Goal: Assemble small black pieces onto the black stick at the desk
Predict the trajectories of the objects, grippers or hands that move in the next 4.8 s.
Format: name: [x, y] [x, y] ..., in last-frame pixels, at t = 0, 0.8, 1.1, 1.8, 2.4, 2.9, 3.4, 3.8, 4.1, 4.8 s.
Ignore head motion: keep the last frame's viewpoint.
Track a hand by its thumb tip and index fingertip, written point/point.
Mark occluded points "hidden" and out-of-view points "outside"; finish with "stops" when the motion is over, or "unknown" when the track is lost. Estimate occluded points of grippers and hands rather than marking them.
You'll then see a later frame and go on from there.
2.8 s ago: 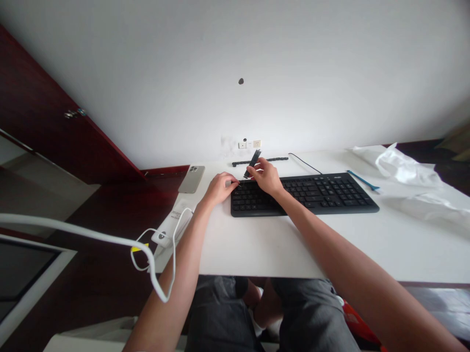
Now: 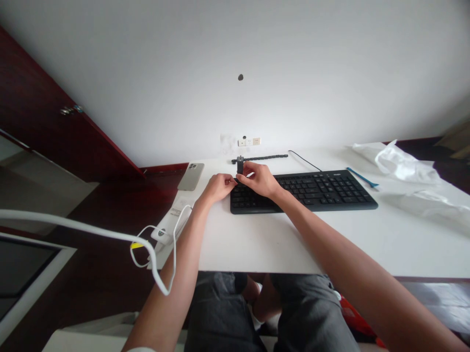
black keycap puller tool: [240, 168] [244, 171] [246, 168] [253, 166] [248, 167] [232, 179] [240, 170] [242, 168] [241, 171] [245, 167]
right hand: [239, 176]/[241, 177] [239, 174]/[238, 175] [238, 170]/[240, 173] [247, 164]/[245, 173] [240, 169]/[241, 173] [225, 183]/[231, 184] [233, 172]/[236, 176] [235, 172]/[237, 175] [234, 176]/[236, 177] [238, 169]/[239, 175]

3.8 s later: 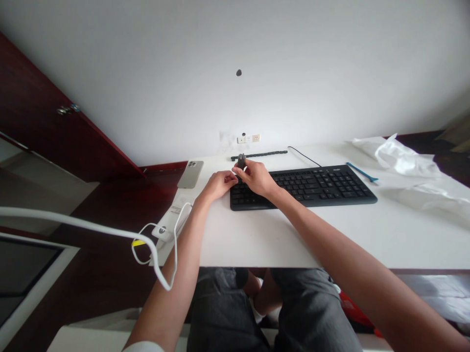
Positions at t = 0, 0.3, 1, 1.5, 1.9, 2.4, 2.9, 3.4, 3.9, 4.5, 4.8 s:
black keycap puller tool: [241, 165] [240, 168] [244, 164] [245, 164] [246, 163] [248, 162] [250, 161] [252, 161] [255, 159] [259, 157] [260, 157]
right hand: [234, 169]/[237, 172] [234, 173]/[235, 174] [237, 166]/[239, 172] [238, 164]/[240, 172] [239, 164]/[241, 171] [241, 162]/[241, 170] [242, 160]/[242, 169] [246, 158]/[245, 166] [248, 156]/[247, 165] [254, 152]/[252, 162] [255, 151]/[252, 162]

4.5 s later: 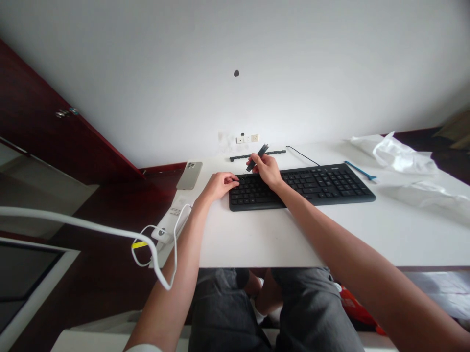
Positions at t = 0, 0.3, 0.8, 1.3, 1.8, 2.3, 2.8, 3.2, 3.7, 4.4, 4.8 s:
small black keycap: hidden hidden [236, 178] [226, 173] [226, 173] [226, 172] [232, 168] [236, 162] stops
left hand: [239, 184]/[239, 182] [238, 183]/[238, 182] [237, 178]/[238, 178] [226, 174]/[226, 173] [225, 175]/[226, 170] [224, 176]/[227, 174] [229, 170]/[231, 169] [233, 165]/[235, 164] [235, 162]/[236, 161] stops

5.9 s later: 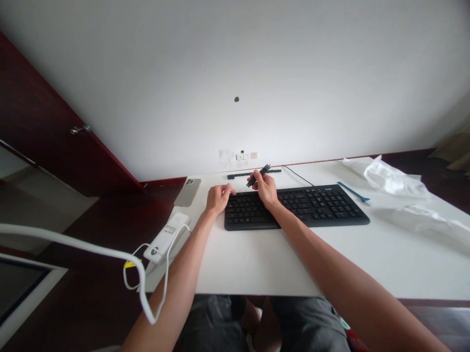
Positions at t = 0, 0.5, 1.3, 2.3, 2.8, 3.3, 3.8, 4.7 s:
black keycap puller tool: [258, 175] [255, 177] [253, 179] [249, 178] [241, 180] [236, 184] [246, 180] [245, 179]
left hand: [230, 185]/[235, 196] [237, 187]/[236, 200] [238, 189]/[237, 201] [234, 188]/[235, 196] [231, 190]/[236, 199] [235, 194]/[236, 201] [236, 202]/[234, 203] [237, 201]/[236, 201]
right hand: [254, 170]/[250, 179] [252, 171]/[248, 180] [248, 173]/[246, 183] [242, 178]/[242, 185] [236, 184]/[237, 188] [231, 189]/[236, 196] [240, 180]/[241, 190] [238, 180]/[243, 190]

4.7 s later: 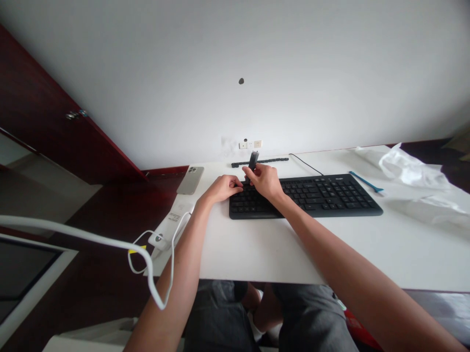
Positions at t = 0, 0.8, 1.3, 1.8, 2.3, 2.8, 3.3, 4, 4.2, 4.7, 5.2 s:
right hand: [244, 168]/[249, 178] [244, 169]/[246, 181] [244, 169]/[246, 181] [247, 167]/[247, 178] [241, 182]/[240, 182] [245, 173]/[245, 177] [247, 171]/[246, 175] [248, 172]/[247, 173] [248, 171]/[247, 173] [247, 173]/[247, 174] [244, 180]/[245, 180]

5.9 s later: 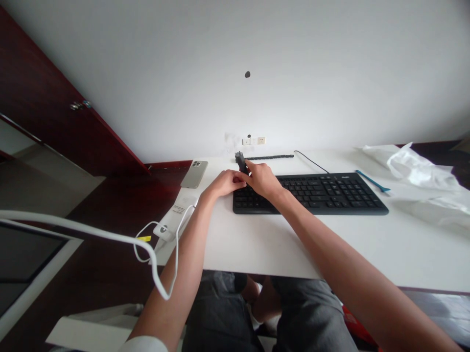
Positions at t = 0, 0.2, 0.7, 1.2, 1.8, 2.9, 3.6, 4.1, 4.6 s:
black keycap puller tool: [242, 164] [240, 165] [252, 164] [254, 163] [259, 163] [237, 167] [235, 163] [250, 163] [262, 164]
right hand: [236, 173]/[242, 174] [237, 174]/[242, 174] [245, 172]/[248, 174] [246, 171]/[249, 174] [249, 169]/[252, 170] [236, 175]/[241, 174] [236, 171]/[241, 170] [243, 172]/[248, 176] [249, 169]/[254, 171]

